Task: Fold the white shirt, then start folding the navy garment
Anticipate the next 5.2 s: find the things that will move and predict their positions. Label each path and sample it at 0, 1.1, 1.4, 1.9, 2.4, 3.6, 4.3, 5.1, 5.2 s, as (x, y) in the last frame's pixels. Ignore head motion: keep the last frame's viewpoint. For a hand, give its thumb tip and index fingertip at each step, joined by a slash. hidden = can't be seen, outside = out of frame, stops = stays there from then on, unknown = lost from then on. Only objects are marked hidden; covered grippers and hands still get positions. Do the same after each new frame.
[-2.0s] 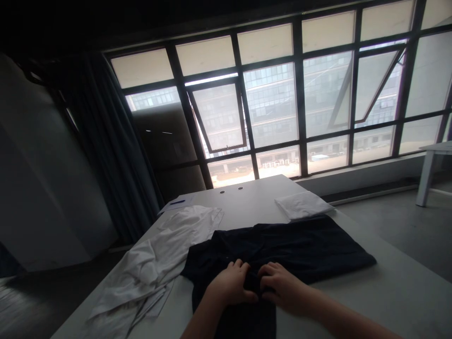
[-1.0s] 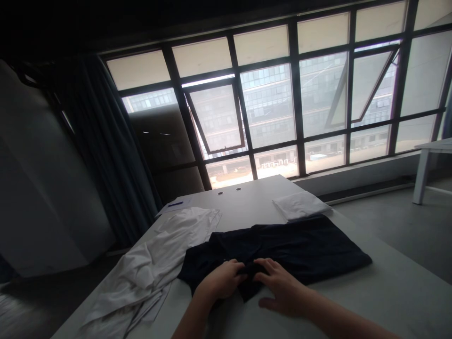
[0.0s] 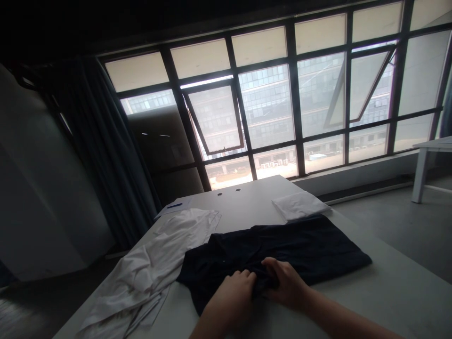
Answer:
left hand: (250, 298)/(259, 288) (227, 288)/(226, 277) (247, 286)/(249, 275) (231, 244)/(232, 247) (232, 254)/(231, 258) (227, 290)/(218, 260) (196, 282)/(199, 274) (198, 297)/(180, 320) (200, 319)/(185, 329)
right hand: (263, 293)/(261, 267) (276, 285)/(264, 276) (274, 284)/(264, 276) (265, 292)/(259, 283) (269, 302)/(270, 298) (272, 278)/(261, 277) (267, 292)/(262, 291) (279, 332)/(273, 315) (278, 331)/(274, 319)

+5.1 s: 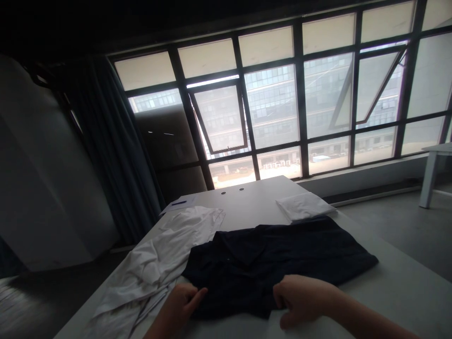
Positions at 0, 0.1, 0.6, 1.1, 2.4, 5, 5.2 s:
navy collared shirt: (278, 261) (278, 262) (278, 262) (274, 264) (274, 263) (284, 274) (284, 274)
left hand: (207, 290)/(189, 311) (209, 311)/(195, 320) (252, 331)/(257, 292) (242, 315)/(251, 287) (247, 314)/(259, 305) (259, 327)/(261, 317) (253, 327)/(256, 290)
right hand: (287, 326)/(281, 310) (286, 325)/(282, 314) (274, 301)/(276, 302) (306, 274)/(305, 267) unknown

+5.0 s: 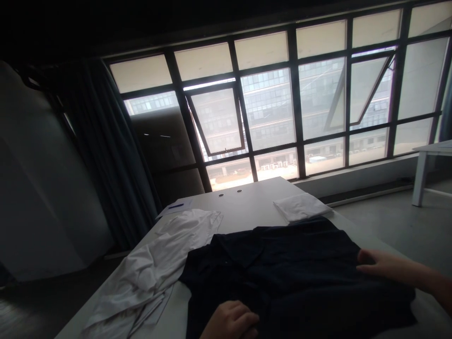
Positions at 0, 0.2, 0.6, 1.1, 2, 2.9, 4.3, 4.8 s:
left hand: (256, 331)/(259, 321) (251, 332)/(254, 293) unknown
right hand: (360, 265)/(361, 267) (360, 259)/(366, 260) (328, 274)/(322, 254) (318, 265)/(314, 245) (316, 261)/(312, 243) (317, 261)/(312, 243) (343, 284)/(317, 268) unknown

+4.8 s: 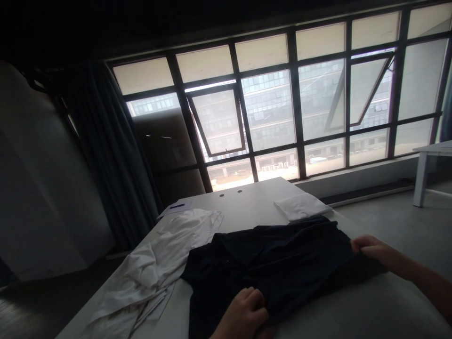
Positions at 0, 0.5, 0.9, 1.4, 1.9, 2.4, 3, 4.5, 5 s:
navy collared shirt: (280, 269) (283, 277) stops
left hand: (275, 334)/(266, 323) (273, 330)/(275, 294) (274, 332)/(274, 289) (274, 333)/(274, 289) (271, 330)/(273, 288) (270, 329)/(263, 301) (269, 326)/(264, 300) outside/(264, 301) (271, 334)/(265, 313)

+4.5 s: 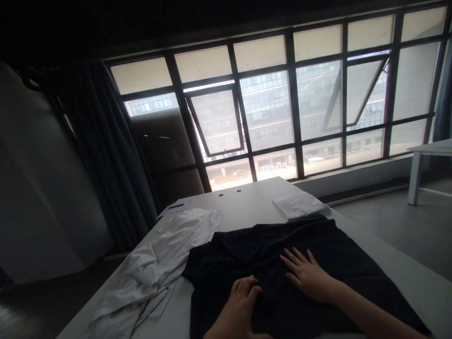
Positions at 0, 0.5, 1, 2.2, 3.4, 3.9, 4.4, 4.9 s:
navy collared shirt: (284, 275) (282, 273) (283, 271) (275, 259) stops
left hand: outside/(264, 295) (271, 325)/(266, 306) (258, 328)/(263, 301) (217, 273)/(215, 279) (210, 270)/(210, 270) (237, 289)/(241, 269) unknown
right hand: (285, 274)/(279, 257) (280, 315)/(283, 306) (290, 321)/(283, 317) (335, 260)/(336, 262) (346, 249)/(351, 253) (343, 245)/(349, 249) (339, 240)/(341, 241) (321, 255)/(316, 241)

